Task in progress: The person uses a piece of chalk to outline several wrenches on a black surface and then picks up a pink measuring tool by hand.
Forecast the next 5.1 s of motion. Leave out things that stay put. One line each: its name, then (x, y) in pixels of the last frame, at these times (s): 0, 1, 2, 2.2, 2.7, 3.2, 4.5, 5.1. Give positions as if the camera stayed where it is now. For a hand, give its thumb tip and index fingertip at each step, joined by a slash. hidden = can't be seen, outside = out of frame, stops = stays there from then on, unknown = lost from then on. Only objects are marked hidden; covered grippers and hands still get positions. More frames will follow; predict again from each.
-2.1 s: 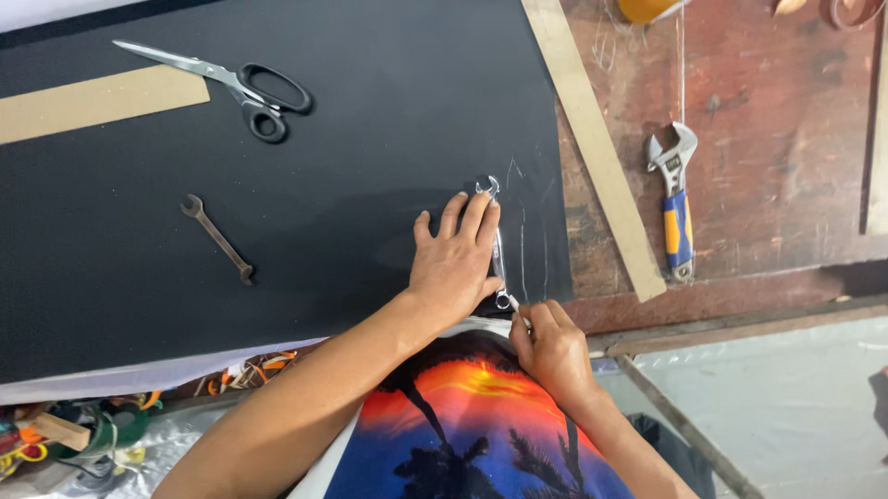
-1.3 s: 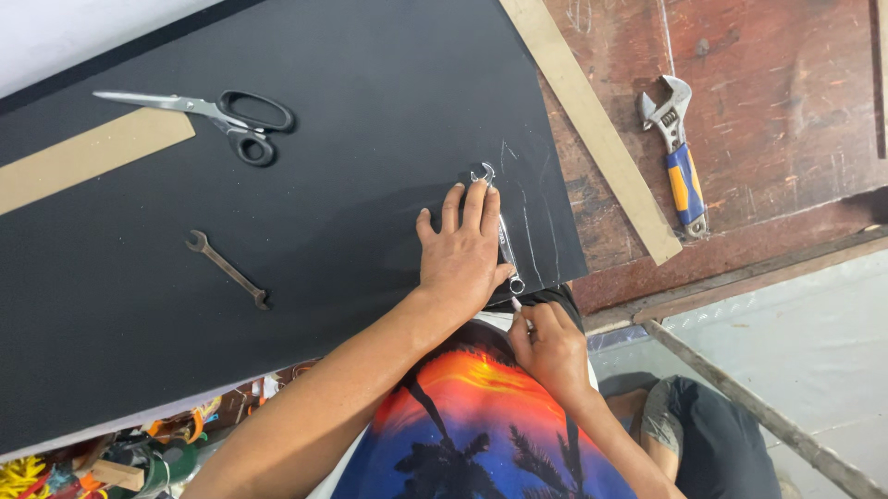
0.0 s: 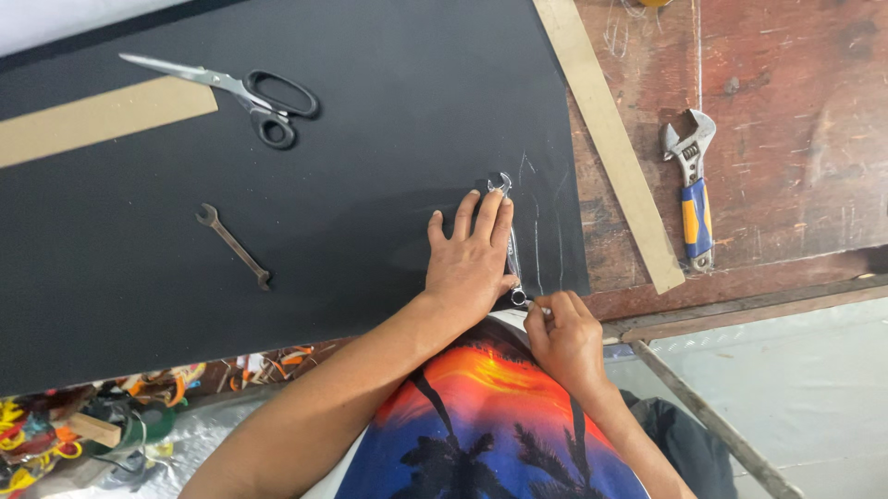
silver combination wrench: (511, 240) (508, 235) (319, 257) (291, 263) (422, 135) (443, 65) stops
dark rusty open-end wrench: (235, 245) (235, 245) (235, 245) (235, 245) (235, 245) (284, 247) (515, 207) (518, 220)
white chalk pencil: (540, 309) (554, 181) (584, 231) (596, 220) (590, 233) hidden (678, 283) (675, 264)
left hand: (517, 285)/(506, 201) (514, 280)/(508, 199) (323, 242)/(311, 235) (295, 250)/(287, 243) (408, 136)/(397, 114) (290, 223)/(265, 230) (505, 255)/(507, 196) (503, 268)/(515, 214)
right hand: (534, 306)/(540, 307) (566, 189)/(572, 184) (587, 230)/(592, 223) (595, 219)/(593, 210) (578, 234)/(575, 229) (538, 215)/(555, 183) (645, 264)/(651, 255) (645, 248)/(649, 241)

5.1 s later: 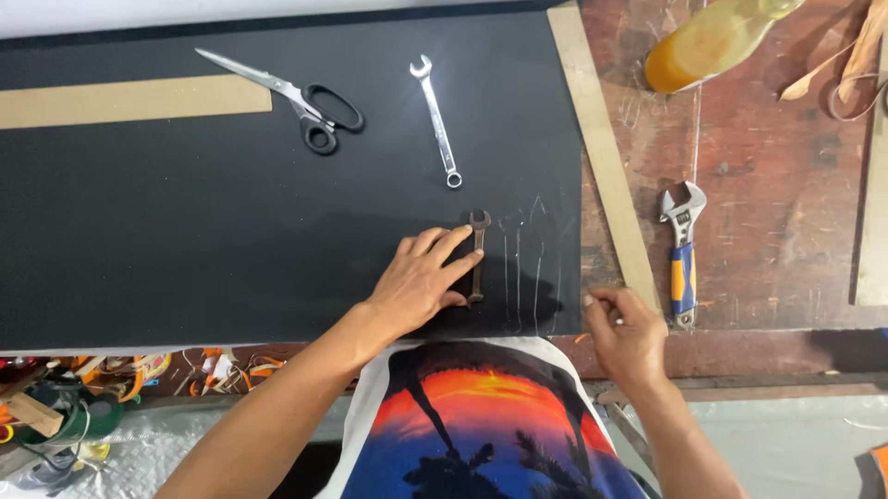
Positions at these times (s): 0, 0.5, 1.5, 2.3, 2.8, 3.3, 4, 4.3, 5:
dark rusty open-end wrench: (477, 258) (479, 272) (473, 275) (474, 277) (474, 276) (476, 274) stops
white chalk pencil: (615, 317) (603, 321) (600, 312) (594, 327) (584, 325) (574, 324) (567, 335) (566, 307) (505, 228)
left hand: (463, 304)/(478, 255) (472, 328)/(480, 273) (468, 332)/(474, 275) (468, 332)/(473, 274) (469, 333)/(474, 275) (472, 332)/(476, 272) (473, 332)/(477, 271) (480, 310)/(478, 250) (477, 304)/(479, 244)
right hand: (590, 300)/(594, 295) (577, 304)/(585, 298) (574, 296)/(580, 289) (565, 310)/(568, 306) (569, 310)/(573, 299) (562, 327)/(566, 301) (562, 317)/(551, 309) (563, 289)/(550, 279) (505, 231)/(509, 222)

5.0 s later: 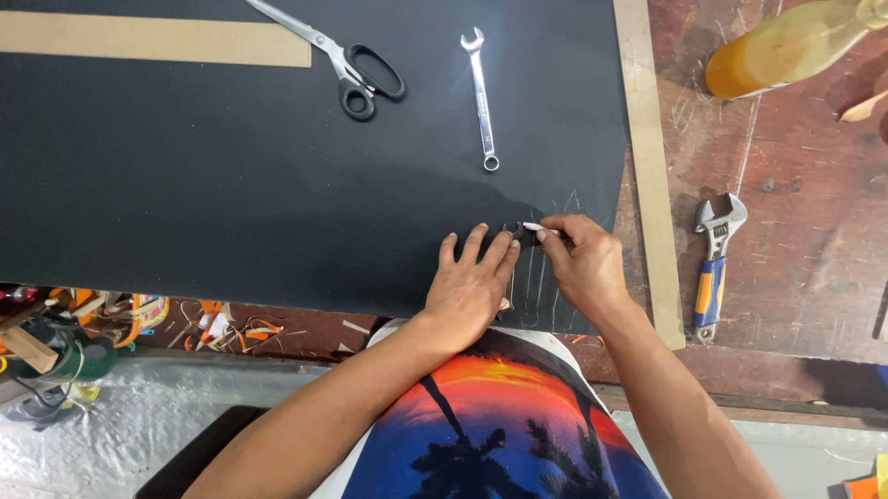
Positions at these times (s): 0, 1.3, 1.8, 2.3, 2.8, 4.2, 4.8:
dark rusty open-end wrench: (512, 269) (519, 298) stops
white chalk pencil: (542, 229) (537, 279) (531, 276) (529, 278) (522, 281) (522, 304) (506, 272)
left hand: (503, 303)/(513, 242) (537, 300)/(547, 271) (529, 298)/(532, 271) (528, 292)/(532, 275) (524, 296)/(532, 271) (515, 305)/(533, 266) (508, 293)/(513, 257)
right hand: (543, 232)/(547, 223) (548, 298)/(555, 273) (544, 284)/(539, 287) (538, 289)/(541, 287) (554, 292)/(545, 281) (551, 290)/(548, 290) (534, 300)/(545, 274)

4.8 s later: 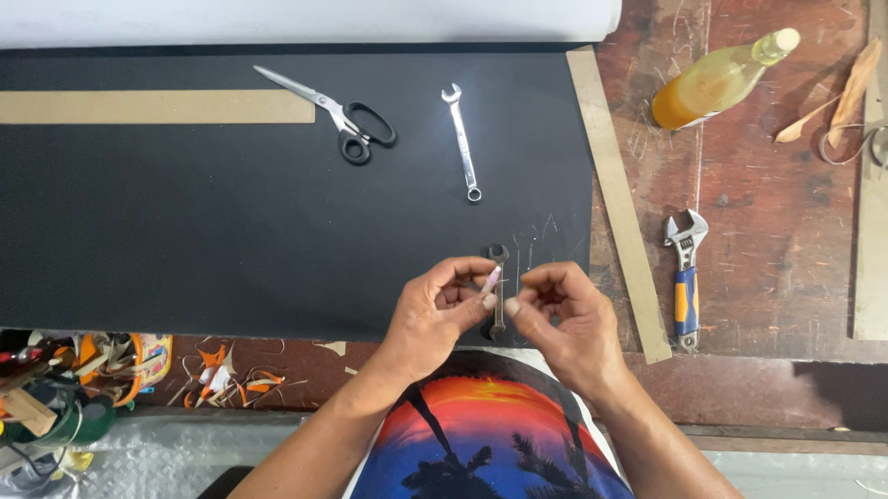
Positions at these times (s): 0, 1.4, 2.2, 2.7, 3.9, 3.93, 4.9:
white chalk pencil: (490, 283) (495, 291) (493, 285) (487, 288) (463, 285) stops
thin pink strip: hidden hidden (509, 294) (510, 295) (511, 278) (511, 277) (541, 263)
left hand: (493, 300)/(496, 270) (503, 305)/(509, 279) (498, 288)/(508, 276) (499, 297)/(498, 283) (472, 277)/(479, 260) (472, 276)/(479, 262) (477, 269)/(473, 265)
right hand: (516, 308)/(524, 285) (506, 303)/(517, 263) (515, 303)/(524, 268) (505, 311)/(503, 282) (547, 284)/(550, 287) (548, 283)/(551, 287) (603, 263)/(605, 265)

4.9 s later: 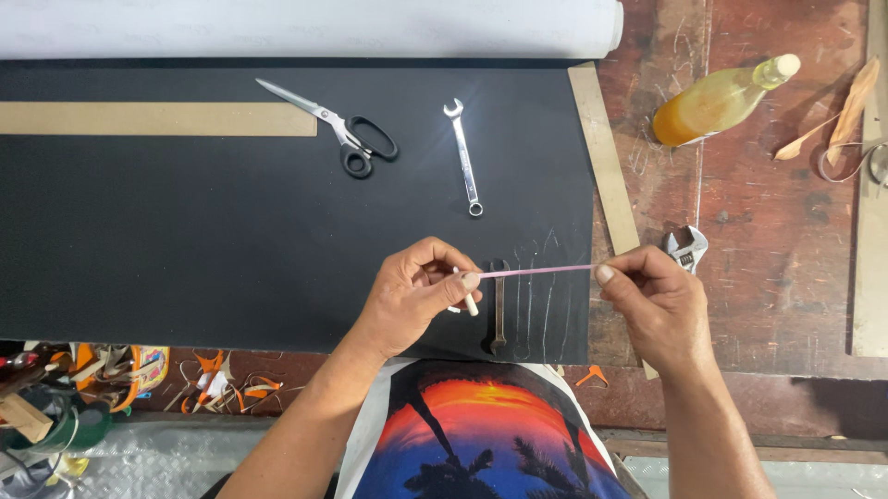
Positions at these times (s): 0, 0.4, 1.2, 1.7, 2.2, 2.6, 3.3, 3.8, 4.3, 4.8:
white chalk pencil: (466, 294) (452, 288) (433, 287) (430, 285) (437, 283) (433, 280) (444, 286) (438, 287) (444, 256) (446, 257)
thin pink strip: (537, 270) (540, 266) (539, 263) (548, 258) (555, 254) (559, 253) (582, 253) (601, 255) (604, 257) (623, 254)
left hand: (473, 277)/(470, 272) (468, 272)/(463, 269) (457, 269)/(457, 264) (448, 263)/(446, 257) (443, 262)/(440, 258) (442, 259)/(444, 252) (452, 262)/(446, 260) (460, 261)/(453, 261) (457, 243)/(458, 250) (454, 259)/(463, 236)
right hand: (599, 271)/(601, 273) (610, 267)/(611, 269) (627, 264)/(628, 266) (645, 259)/(647, 260) (667, 257)/(669, 258) (676, 255)/(678, 257) (720, 251)/(725, 255) (742, 256)/(746, 265) (752, 269)/(754, 277) (768, 277)/(771, 280)

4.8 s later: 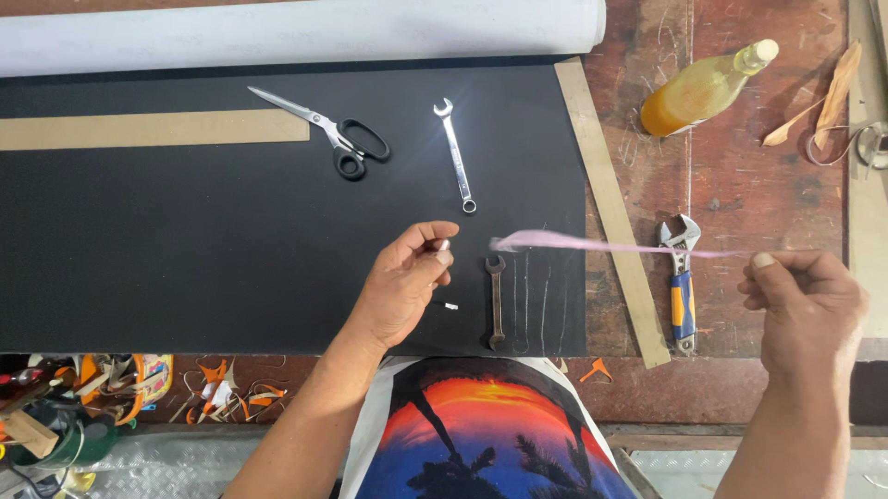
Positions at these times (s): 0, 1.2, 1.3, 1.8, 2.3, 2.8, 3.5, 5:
white chalk pencil: (441, 255) (563, 273) (570, 270) (536, 274) (535, 272) (568, 270) (523, 268) (513, 267)
thin pink strip: (617, 248) (810, 270) stops
left hand: (450, 256)/(458, 234) (505, 311)/(500, 269) (499, 322)/(498, 269) (495, 330)/(496, 273) (496, 328)/(497, 273) (495, 329)/(495, 275) (493, 331)/(494, 274) (486, 323)/(494, 271)
right hand: (761, 265)/(764, 268) (571, 280)/(570, 272) (579, 277)/(578, 270) (540, 280)/(541, 273) (537, 277)/(539, 271) (571, 277)/(573, 269) (527, 271)/(531, 266) (520, 268)/(519, 264)

